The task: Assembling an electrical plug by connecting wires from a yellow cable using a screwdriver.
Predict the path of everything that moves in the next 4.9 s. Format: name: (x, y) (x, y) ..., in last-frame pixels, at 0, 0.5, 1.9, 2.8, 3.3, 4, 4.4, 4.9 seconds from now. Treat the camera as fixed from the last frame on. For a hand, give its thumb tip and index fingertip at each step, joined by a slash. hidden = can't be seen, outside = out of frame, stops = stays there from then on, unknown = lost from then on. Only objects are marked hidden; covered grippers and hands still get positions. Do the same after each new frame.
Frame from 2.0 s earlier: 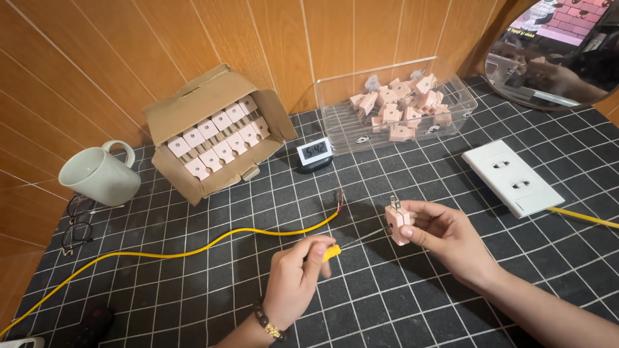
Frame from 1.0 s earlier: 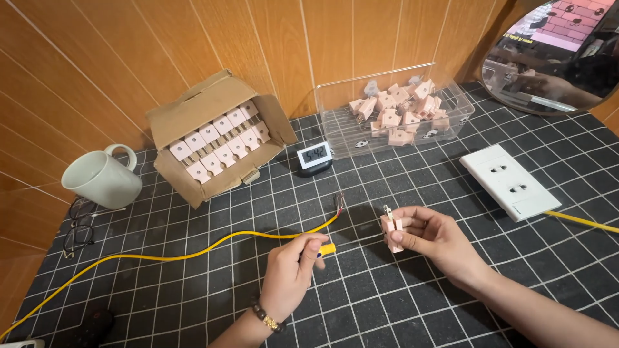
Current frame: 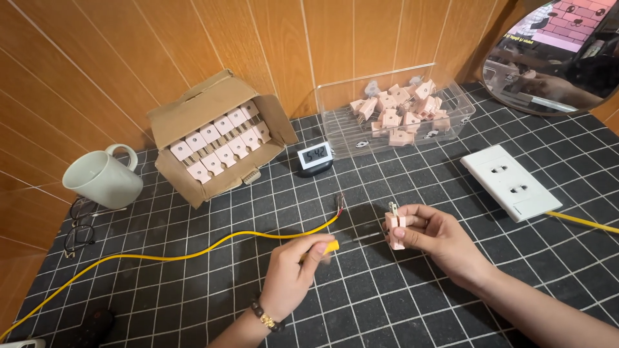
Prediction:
pink plug casing half: (401, 227) (401, 227) (409, 222) (413, 248) (421, 201) (413, 197) hidden hidden
pink plug casing half: (392, 231) (391, 231) (392, 228) (384, 230) (390, 241) (392, 223) (418, 203) (420, 202)
right hand: (396, 234)/(392, 218) (397, 236)/(392, 218) (399, 226)/(406, 217) (395, 236)/(388, 220) (415, 207)/(422, 183) (393, 236)/(399, 217) (421, 210)/(426, 199) (441, 236)/(408, 239)

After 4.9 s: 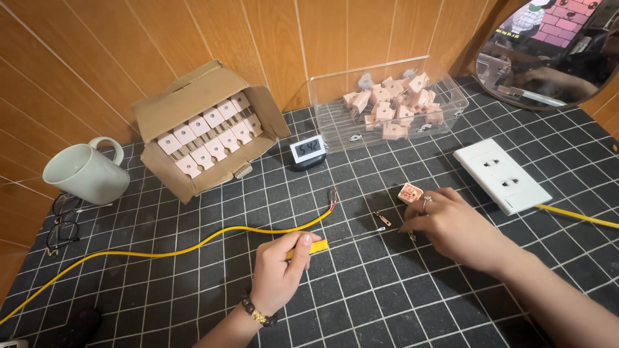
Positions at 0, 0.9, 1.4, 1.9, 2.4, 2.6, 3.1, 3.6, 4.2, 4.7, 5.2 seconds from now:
yellow-handled screwdriver: (320, 246) (323, 249) (326, 249) (330, 245) (331, 246) (333, 247) (334, 247) (332, 243) (328, 244) (331, 245) (326, 247)
metal plug prong: (411, 234) (399, 263) (391, 241) (398, 224) (400, 229) (399, 229) (400, 225) (396, 223) (391, 224) stops
left hand: (306, 239)/(321, 242) (308, 241)/(323, 247) (324, 256)/(324, 242) (327, 251)/(329, 240) (329, 251)/(331, 240) (328, 252)/(333, 242) (327, 255)/(338, 251) (330, 250)/(339, 236) (333, 251)/(335, 235) (326, 249)/(333, 238) (314, 234)/(328, 245)
right hand: (435, 229)/(403, 232) (407, 270)/(390, 271) (394, 242)/(379, 239) (403, 229)/(387, 218) (405, 230)/(394, 227) (404, 229)/(393, 229) (405, 229)/(393, 226) (398, 229)/(390, 223) (393, 231)/(386, 227) (396, 228)/(387, 223) (394, 232)/(386, 228)

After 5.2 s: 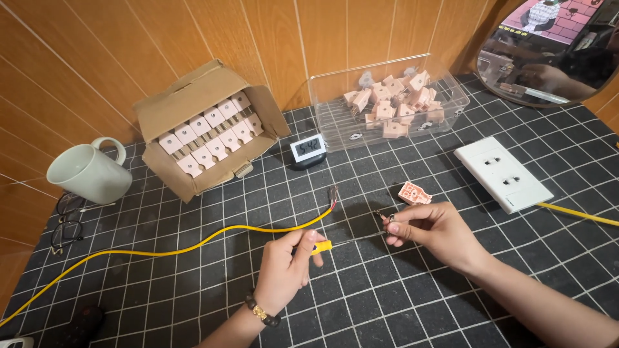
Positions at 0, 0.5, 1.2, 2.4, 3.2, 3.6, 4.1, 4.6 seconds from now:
yellow-handled screwdriver: (324, 246) (316, 241) (316, 243) (315, 234) (326, 244) (327, 242) (324, 249) (339, 267)
metal plug prong: (389, 223) (388, 241) (385, 236) stops
metal plug prong: (381, 216) (381, 216) (383, 217) (387, 211) (392, 220) (393, 220) (390, 224) (392, 215)
left hand: (312, 233)/(326, 243) (298, 226)/(316, 236) (300, 229)/(316, 241) (306, 232)/(316, 230) (319, 251)/(335, 242) (324, 249)/(333, 232) (310, 242)/(326, 232) (341, 274)/(347, 265)
right hand: (392, 230)/(384, 227) (386, 243)/(384, 244) (391, 224)/(389, 217) (390, 223)/(385, 217) (398, 225)/(391, 224) (398, 226)/(394, 218) (394, 230)/(392, 226) (397, 218)/(392, 215)

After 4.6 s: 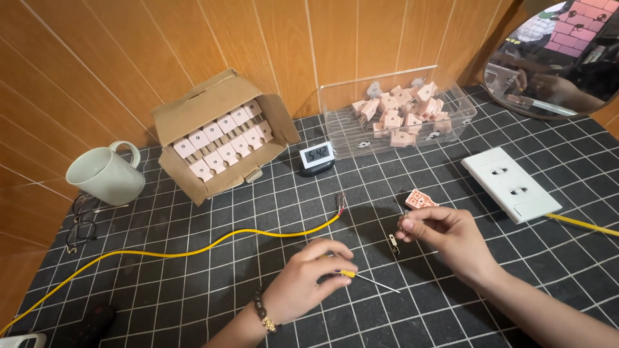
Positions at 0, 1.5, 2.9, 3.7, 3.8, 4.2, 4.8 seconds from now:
yellow-handled screwdriver: (348, 274) (327, 244) (303, 270) (313, 261) (319, 264) (333, 256) (289, 279)
metal plug prong: (401, 223) (403, 221) (401, 223) (402, 222) (402, 222) (402, 223) (394, 236)
left hand: (350, 280)/(356, 272) (332, 253)/(327, 241) (315, 264)/(308, 269) (325, 266)/(318, 260) (333, 270)/(323, 263) (345, 275)/(337, 255) (308, 263)/(290, 276)
right hand: (405, 226)/(400, 223) (404, 223)/(400, 223) (401, 227)/(397, 231) (401, 227)/(397, 228) (401, 227)/(398, 229) (401, 227)/(397, 228) (396, 242)/(391, 239)

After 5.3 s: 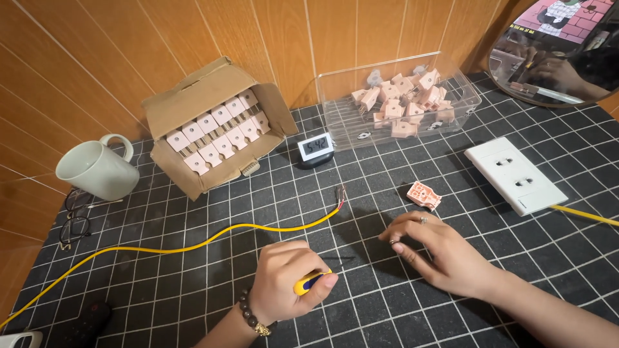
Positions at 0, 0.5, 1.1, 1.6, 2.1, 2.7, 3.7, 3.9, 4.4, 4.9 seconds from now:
yellow-handled screwdriver: (314, 278) (287, 289) (293, 290) (335, 254) (331, 246) (329, 261) stops
yellow cable: (207, 243) (207, 243) (207, 243) (207, 243) (207, 243) (208, 255) (220, 258) (219, 256) (217, 253) (234, 270)
metal plug prong: (394, 242) (388, 257) (383, 297) (401, 226) (404, 215) (404, 215) (400, 239) (399, 243) (401, 251) (405, 242)
left hand: (334, 276)/(321, 278) (305, 284)/(296, 290) (313, 280)/(300, 288) (332, 259)/(331, 246) (335, 252)/(331, 244) (313, 231)/(317, 217) (340, 261)/(354, 256) (336, 260)/(351, 254) (332, 257)/(347, 251) (353, 273)/(363, 265)
right hand: (396, 249)/(391, 245) (391, 262)/(385, 255) (384, 302)/(372, 295) (403, 230)/(398, 229) (406, 221)/(404, 218) (407, 218)/(402, 217) (400, 240)/(396, 244) (399, 245)/(393, 243) (401, 254)/(395, 254) (407, 241)/(399, 244)

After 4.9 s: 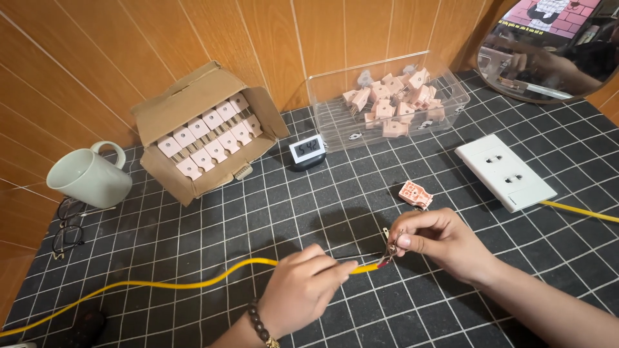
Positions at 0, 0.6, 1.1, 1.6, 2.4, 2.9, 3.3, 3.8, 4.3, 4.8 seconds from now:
yellow-handled screwdriver: (339, 258) (339, 258) (344, 277) (323, 253) (328, 260) (321, 242) (335, 281) (334, 280) (332, 282) (336, 290)
yellow cable: (221, 277) (220, 279) (228, 281) (222, 287) (223, 287) (224, 287) (225, 286) (224, 287) stops
metal plug prong: (387, 234) (387, 234) (387, 234) (387, 234) (387, 234) (387, 234) (387, 234) (385, 237) (388, 222) (391, 222)
metal plug prong: (396, 243) (401, 214) (400, 213) (397, 222) (392, 228) (391, 224) (391, 220) (379, 212) (378, 206) (384, 213)
left hand: (345, 275)/(355, 267) (337, 280)/(327, 269) (343, 287)/(340, 270) (313, 252)/(320, 247) (329, 278)/(323, 239) (314, 250)/(320, 227) (343, 270)/(335, 268) (342, 267)/(332, 269) (344, 267)/(334, 267) (344, 273)/(334, 277)
right hand: (397, 241)/(390, 245) (406, 214)/(396, 212) (405, 214)/(396, 213) (397, 223)/(391, 226) (392, 230)/(387, 231) (393, 225)/(391, 226) (399, 220)/(389, 218) (385, 246)/(390, 237) (395, 224)/(386, 218) (397, 227)/(394, 220)

